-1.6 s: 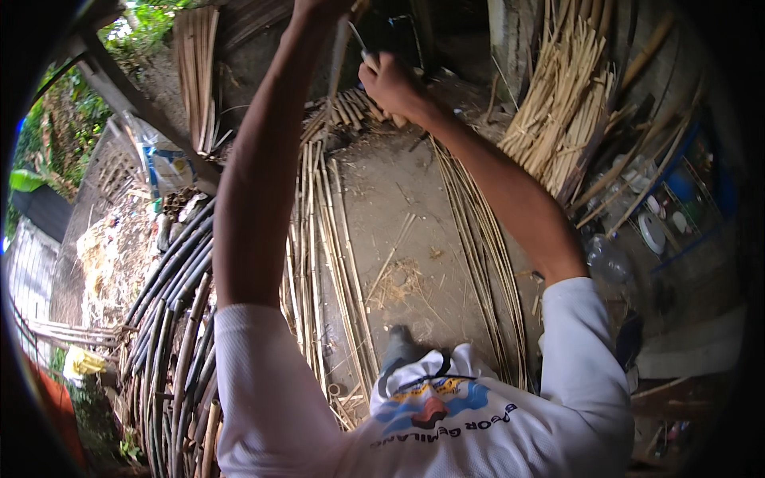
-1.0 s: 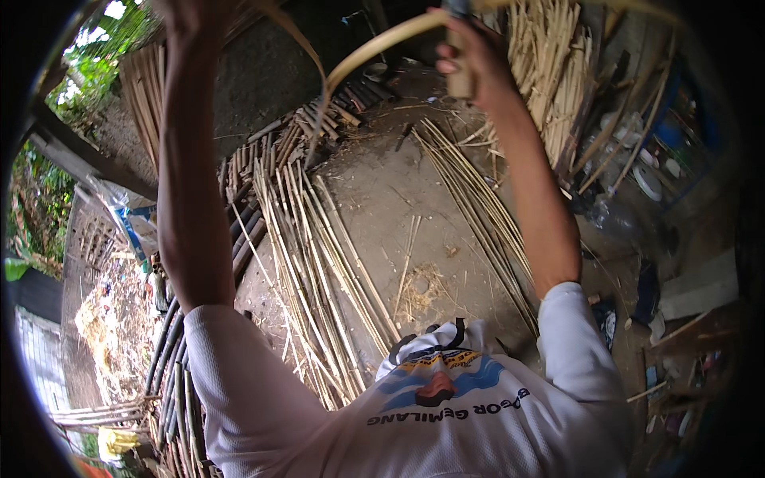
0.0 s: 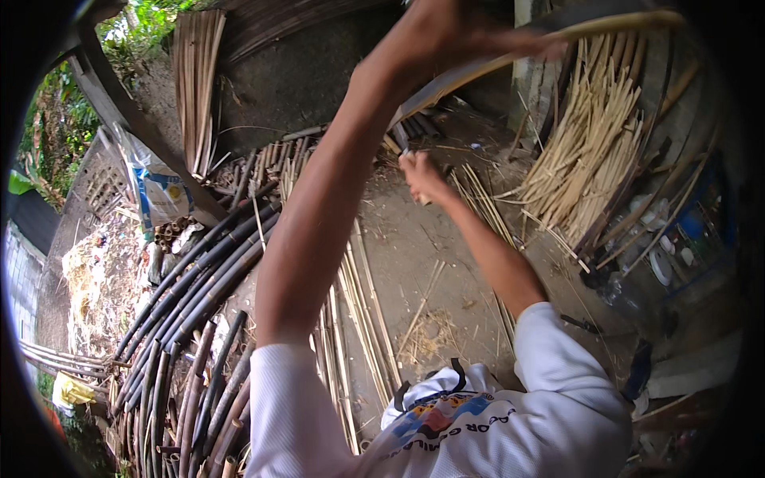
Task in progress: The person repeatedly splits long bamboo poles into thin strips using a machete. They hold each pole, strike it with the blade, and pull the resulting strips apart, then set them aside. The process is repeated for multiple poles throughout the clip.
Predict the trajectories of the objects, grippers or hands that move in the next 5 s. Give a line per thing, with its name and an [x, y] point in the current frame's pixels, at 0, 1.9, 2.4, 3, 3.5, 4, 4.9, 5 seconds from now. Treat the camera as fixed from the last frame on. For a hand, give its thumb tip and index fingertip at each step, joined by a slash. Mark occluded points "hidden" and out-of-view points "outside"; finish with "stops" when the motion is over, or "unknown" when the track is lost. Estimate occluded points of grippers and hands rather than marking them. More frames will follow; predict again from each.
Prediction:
machete with wooden handle: [400, 141] hidden [536, 152] [594, 198] [507, 187] [402, 258] [400, 308] [399, 311]
long dark-skinned bamboo strip: [436, 81] hidden [567, 152] [574, 203] [493, 217] [407, 258] [405, 261] [397, 263]
long pale bamboo strip: [526, 48] hidden [607, 105] [552, 127] [496, 152] [405, 193] [405, 219] [402, 235]
right hand: [399, 157]/[406, 173] [558, 182]/[552, 182] [543, 184]/[552, 192] [603, 216]/[602, 223] [521, 214]/[529, 219] [437, 271]/[439, 269] [418, 285]/[425, 287] [414, 323]/[423, 321]

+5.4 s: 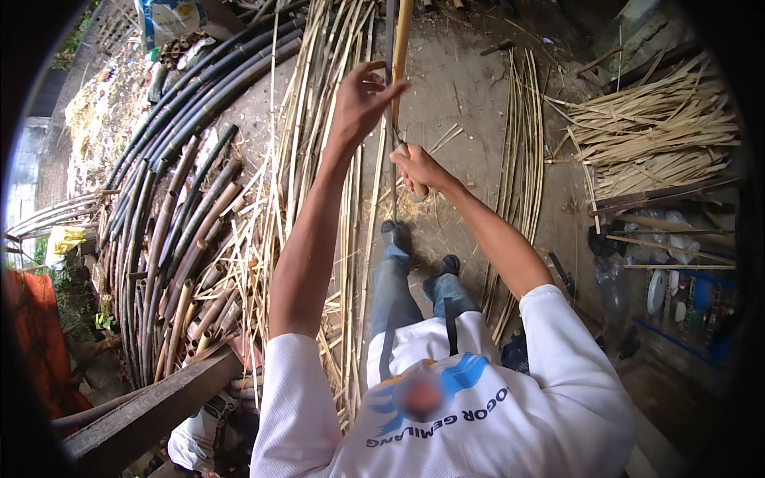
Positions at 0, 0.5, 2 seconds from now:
machete with wooden handle: [399, 141] [406, 112] [417, 204]
long pale bamboo strip: [403, 42] hidden [413, 153]
left hand: [411, 90]/[384, 68] [398, 47]/[401, 64] unknown
right hand: [392, 156]/[400, 163] [410, 124]/[411, 118] [428, 215]/[434, 212]

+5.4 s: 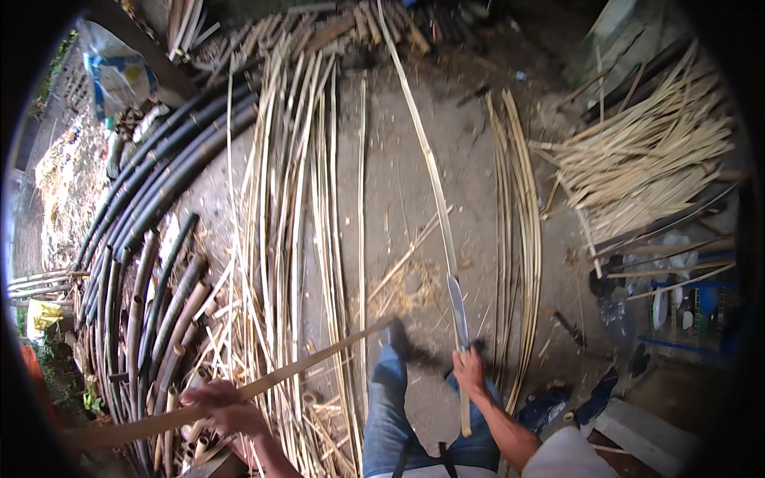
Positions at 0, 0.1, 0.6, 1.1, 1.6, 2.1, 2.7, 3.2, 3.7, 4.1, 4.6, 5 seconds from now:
machete with wooden handle: [459, 320] [498, 346] [515, 428] [407, 424] [293, 472] outside hidden outside outside [508, 471] [572, 410] outside
long dark-skinned bamboo strip: [245, 392] [208, 409] outside outside hidden outside hidden outside [369, 326] [316, 298] [360, 350] outside
long pale bamboo strip: [435, 185] [470, 156] [508, 302] [354, 380] [266, 448] outside hidden hidden hidden hidden hidden hidden
left hand: [190, 403]/[191, 379] [225, 383]/[218, 368] outside outside unknown
right hand: [453, 354]/[463, 353] [491, 384]/[500, 380] [510, 455]/[518, 449] [415, 444]/[419, 442] outside outside unknown

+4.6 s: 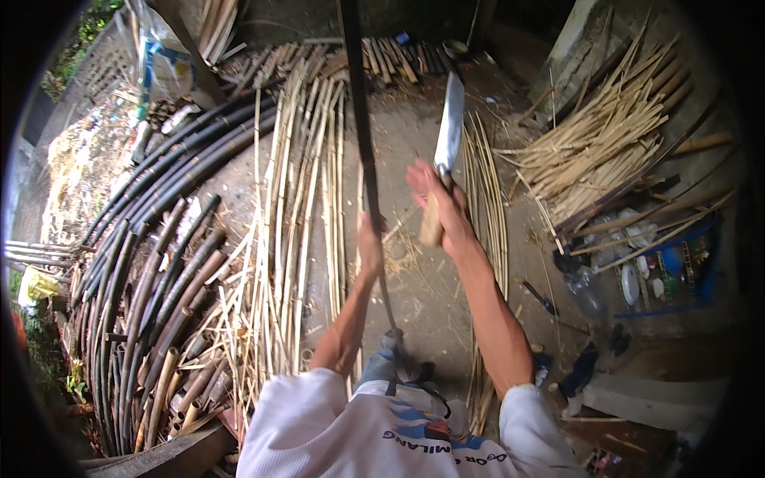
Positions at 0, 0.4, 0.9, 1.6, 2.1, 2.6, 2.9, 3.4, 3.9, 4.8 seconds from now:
machete with wooden handle: [447, 143] [423, 144] [460, 184] hidden hidden [673, 176] [639, 158] [600, 171] [555, 142] [459, 174]
long dark-skinned bamboo strip: [371, 191] [381, 160] [425, 214] [398, 211] [399, 217] [406, 250] [406, 251] [437, 220] [475, 269] [464, 278]
left hand: [362, 214]/[384, 225] [304, 207]/[316, 185] [492, 2]/[457, 9] [420, 178]/[404, 163] [418, 172]/[415, 167] [444, 172]/[434, 168] [443, 162]/[431, 167] [509, 139]/[489, 141] [616, 59]/[576, 60] [562, 126]/[525, 68]
right hand: [430, 172]/[420, 165] [393, 193]/[388, 190] [438, 233]/[421, 242] unknown

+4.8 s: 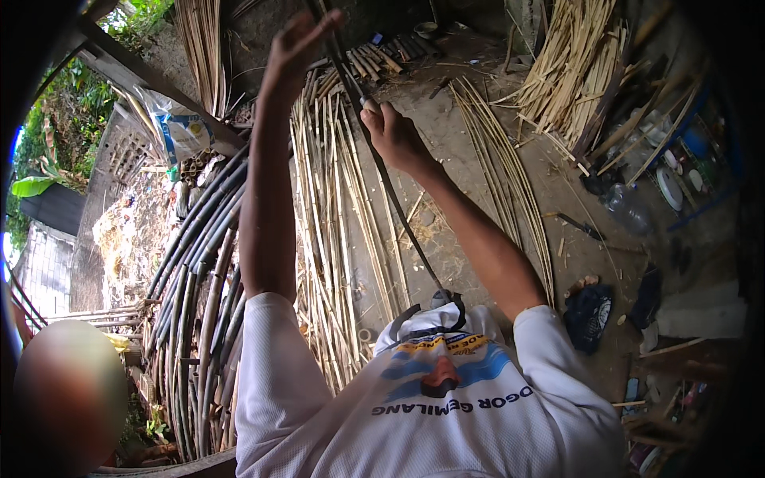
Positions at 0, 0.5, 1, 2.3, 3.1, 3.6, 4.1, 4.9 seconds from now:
machete with wooden handle: [356, 90] [356, 106] [414, 195] [426, 254] [444, 267] [450, 288] [462, 291] [451, 267]
long dark-skinned bamboo strip: [371, 143] [360, 150] [393, 154] [407, 239] [424, 244] [431, 244] [398, 213] [421, 234]
left hand: [334, 24]/[332, 14] [330, 40]/[329, 41] [345, 61]/[323, 47] [407, 228]/[399, 230] [429, 213]/[428, 218] [436, 205]/[434, 208] [353, 143]/[353, 136] [438, 228]/[438, 235]
right hand: [364, 110]/[377, 115] [371, 127]/[378, 126] [420, 218]/[433, 214] [435, 266]/[441, 263] [452, 282]/[458, 282] [457, 295]/[461, 298] [464, 302]/[471, 306] [451, 283]/[451, 293]

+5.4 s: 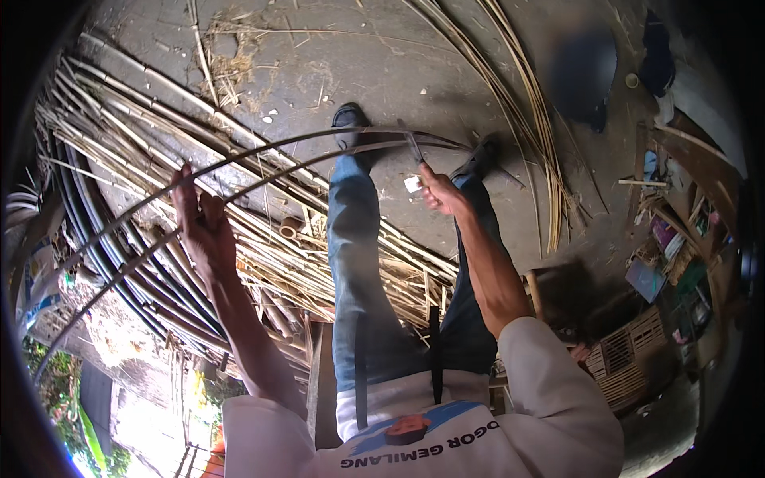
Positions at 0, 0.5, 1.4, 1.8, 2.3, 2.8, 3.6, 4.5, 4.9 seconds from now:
machete with wooden handle: [417, 153] [457, 165] [589, 256] [596, 257] [607, 260] [619, 262] hidden [528, 275] [526, 275]
long dark-skinned bamboo strip: [227, 179] [226, 213] [225, 188] [214, 117] outside outside stops
left hand: [179, 190]/[179, 168] [147, 254]/[163, 218] unknown
right hand: [421, 168]/[425, 182] [466, 178]/[465, 193] [583, 270]/[574, 287] [551, 288]/[540, 293] [584, 316]/[571, 319] [615, 278]/[605, 277] [616, 221]/[618, 217] [536, 297]/[543, 289] [531, 305]/[537, 298]

